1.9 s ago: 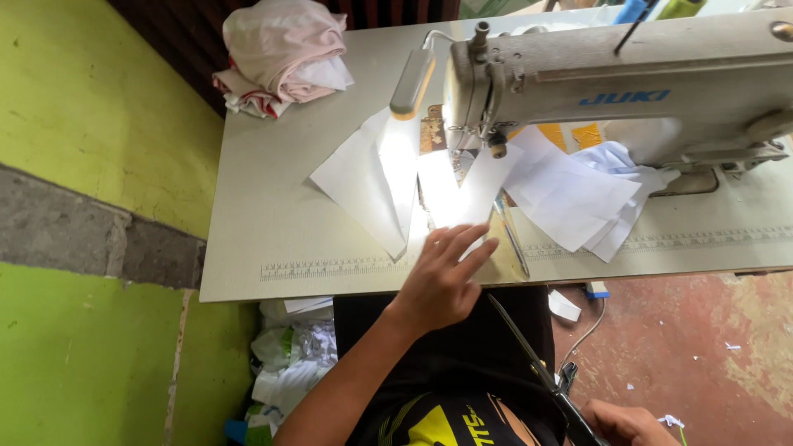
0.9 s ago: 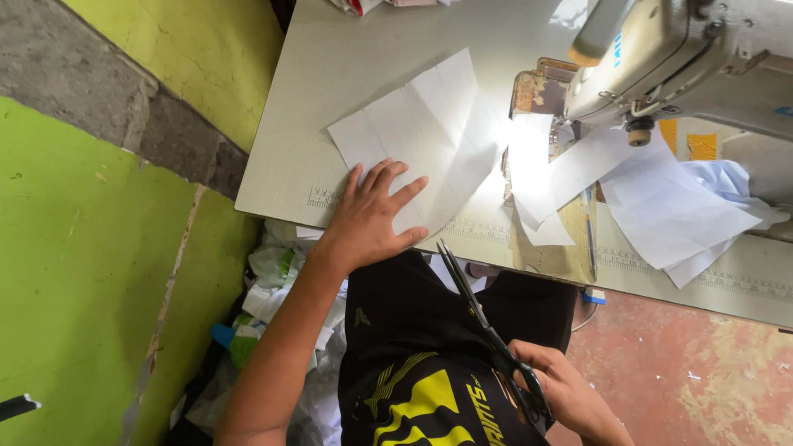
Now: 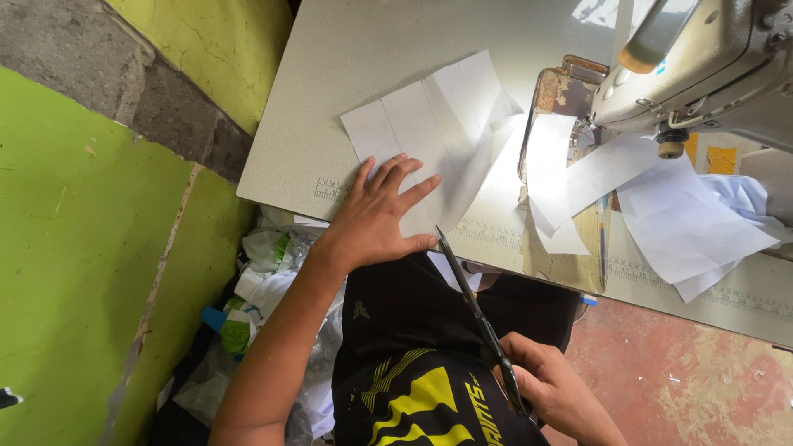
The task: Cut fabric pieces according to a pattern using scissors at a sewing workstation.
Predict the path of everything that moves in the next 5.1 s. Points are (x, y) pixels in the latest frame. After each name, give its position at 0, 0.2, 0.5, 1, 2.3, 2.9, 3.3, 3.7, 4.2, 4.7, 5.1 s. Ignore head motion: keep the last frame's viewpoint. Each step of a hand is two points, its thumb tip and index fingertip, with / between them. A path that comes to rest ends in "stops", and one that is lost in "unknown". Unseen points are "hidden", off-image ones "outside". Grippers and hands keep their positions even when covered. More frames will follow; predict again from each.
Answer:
black tailor scissors: (488, 332) (486, 329) (487, 330) (483, 326) (478, 311) (467, 295) (457, 274) (455, 264) (446, 246) (437, 231) (437, 227)
white pattern sheet: (431, 142) (432, 141) (433, 141) (431, 146) (433, 158) (436, 167) (439, 167) (442, 167) (442, 171) (445, 173) (454, 171)
left hand: (435, 240)/(439, 179) (435, 240)/(439, 178) (434, 240)/(439, 177) (419, 212)/(419, 163) (415, 209)/(413, 166) (418, 219)/(402, 158) (421, 222)/(395, 153) (420, 223)/(393, 153) (421, 227)/(393, 151) (421, 233)/(395, 155) (420, 238)/(399, 161)
right hand: (500, 366)/(497, 376) (495, 361)/(498, 375) (493, 357)/(499, 375) (489, 357)/(496, 372) (484, 339)/(498, 356) (476, 327)/(487, 343) (467, 305)/(474, 321) (462, 297)/(468, 313) (454, 271)/(455, 289) (446, 251)/(448, 274) (441, 245)/(449, 265)

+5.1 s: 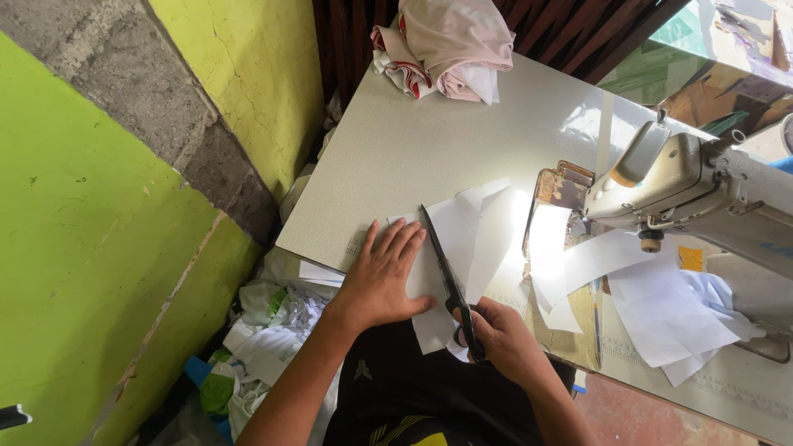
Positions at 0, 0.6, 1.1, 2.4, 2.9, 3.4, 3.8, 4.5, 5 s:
black tailor scissors: (455, 292) (515, 414) outside (496, 395) (492, 388) (491, 386) (486, 374) (476, 353) (474, 343)
white pattern sheet: (471, 245) (482, 235) (482, 235) (455, 226) (455, 229) (456, 231) (455, 232) (456, 234) (461, 234)
curved white cut strip: hidden (374, 276) (579, 315) (587, 328) stops
left hand: (437, 301)/(424, 232) (399, 282)/(397, 252) (619, 283)/(626, 244) (448, 292)/(455, 241) (448, 293)/(455, 241) (449, 294)/(455, 242) (448, 295)/(455, 243) (434, 269)/(442, 237) (431, 263)/(424, 210)
right hand: (458, 309)/(463, 328) outside outside (503, 431)/outside (498, 425)/(508, 443) (497, 425)/(508, 444) (490, 407)/(505, 427) (480, 381)/(485, 398) (480, 373)/(488, 392)

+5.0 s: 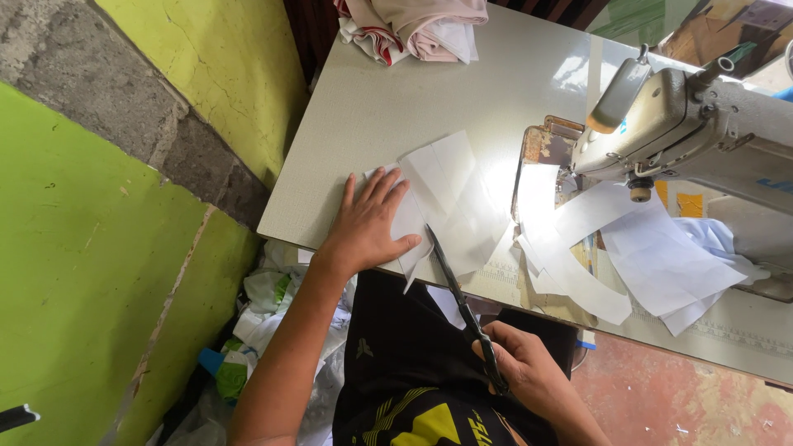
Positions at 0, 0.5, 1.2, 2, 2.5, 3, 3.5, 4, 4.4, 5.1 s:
black tailor scissors: (467, 312) (458, 298) (450, 285) (441, 267) (472, 336) (620, 375) (620, 385) (502, 371) (481, 358) (475, 353)
white pattern sheet: (444, 204) (443, 213) (439, 211) (447, 218) (461, 211) (461, 211) (439, 205) (424, 193) (420, 196) (418, 197)
curved white cut strip: hidden hidden hidden hidden (339, 230) (578, 272) (562, 256) stops
left hand: (419, 237)/(407, 184) (421, 248)/(406, 188) (423, 257)/(405, 193) (426, 271)/(409, 204) (346, 227)/(334, 197) (616, 284)/(622, 223) (477, 231)/(460, 211) (442, 249)/(428, 199) (433, 244)/(422, 203) (437, 249)/(423, 203)
right hand: (474, 341)/(484, 359) (465, 322)/(465, 337) (456, 309)/(458, 326) (446, 283)/(453, 305) (489, 371)/(488, 376) outside/(610, 397) outside/(603, 419) (516, 406)/(516, 423) (489, 390)/(500, 405) (481, 390)/(495, 407)

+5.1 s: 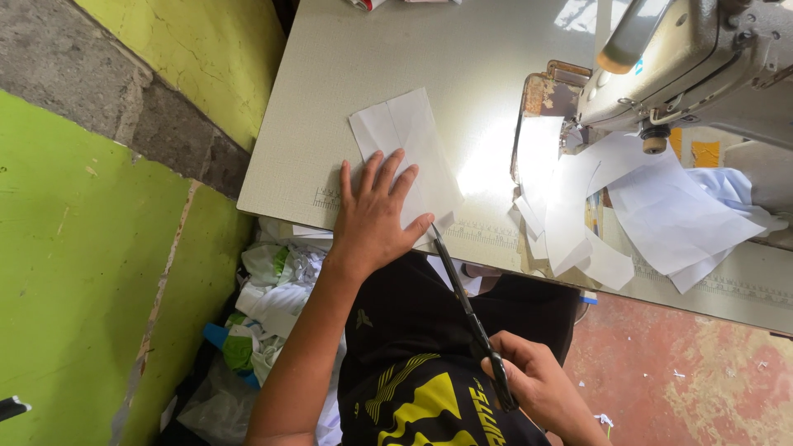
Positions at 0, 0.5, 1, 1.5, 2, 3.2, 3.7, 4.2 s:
black tailor scissors: (475, 322) (471, 321) (473, 323) (462, 305) (456, 298) (446, 266) (443, 258) (452, 209)
white pattern sheet: (406, 161) (408, 161) (408, 163) (414, 179) (418, 191) (441, 212) (465, 211) (462, 157)
white cut strip: hidden hidden hidden hidden hidden hidden (414, 253) (387, 197)
left hand: (431, 216)/(414, 167) (427, 213)/(414, 167) (415, 203)/(409, 163) (420, 216)/(411, 177) (415, 216)/(409, 182) (421, 238)/(404, 187) (423, 248)/(407, 197) (383, 194)/(385, 173)
right hand: (482, 359)/(496, 375) (475, 358)/(492, 375) (473, 353)/(488, 371) (464, 336)/(475, 355) (461, 329)/(473, 348) (451, 293)/(454, 310) (448, 282)/(449, 298) (456, 226)/(452, 249)

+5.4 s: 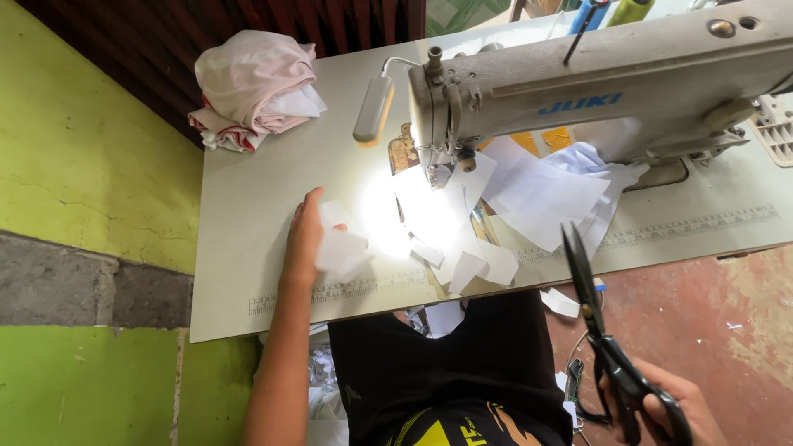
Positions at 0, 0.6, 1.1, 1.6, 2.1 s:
black tailor scissors: (601, 341) (685, 326) (751, 301) (753, 309) outside
curved white cut strip: (496, 261) (496, 261) (496, 261) (489, 266) (524, 277)
curved white cut strip: (456, 242) (456, 242) (457, 265) (451, 264) (478, 273)
white cut strip: (341, 244) (443, 225) (434, 236) (421, 242) (445, 256)
left hand: (338, 227)/(320, 189) (437, 204)/(416, 165) (439, 227)/(406, 204) (422, 234)/(418, 186) (442, 243)/(439, 189)
right hand: (646, 397)/(597, 362) (726, 380)/(670, 371) (773, 349)/(718, 341) (763, 332)/(722, 329) (779, 216)/(783, 231)

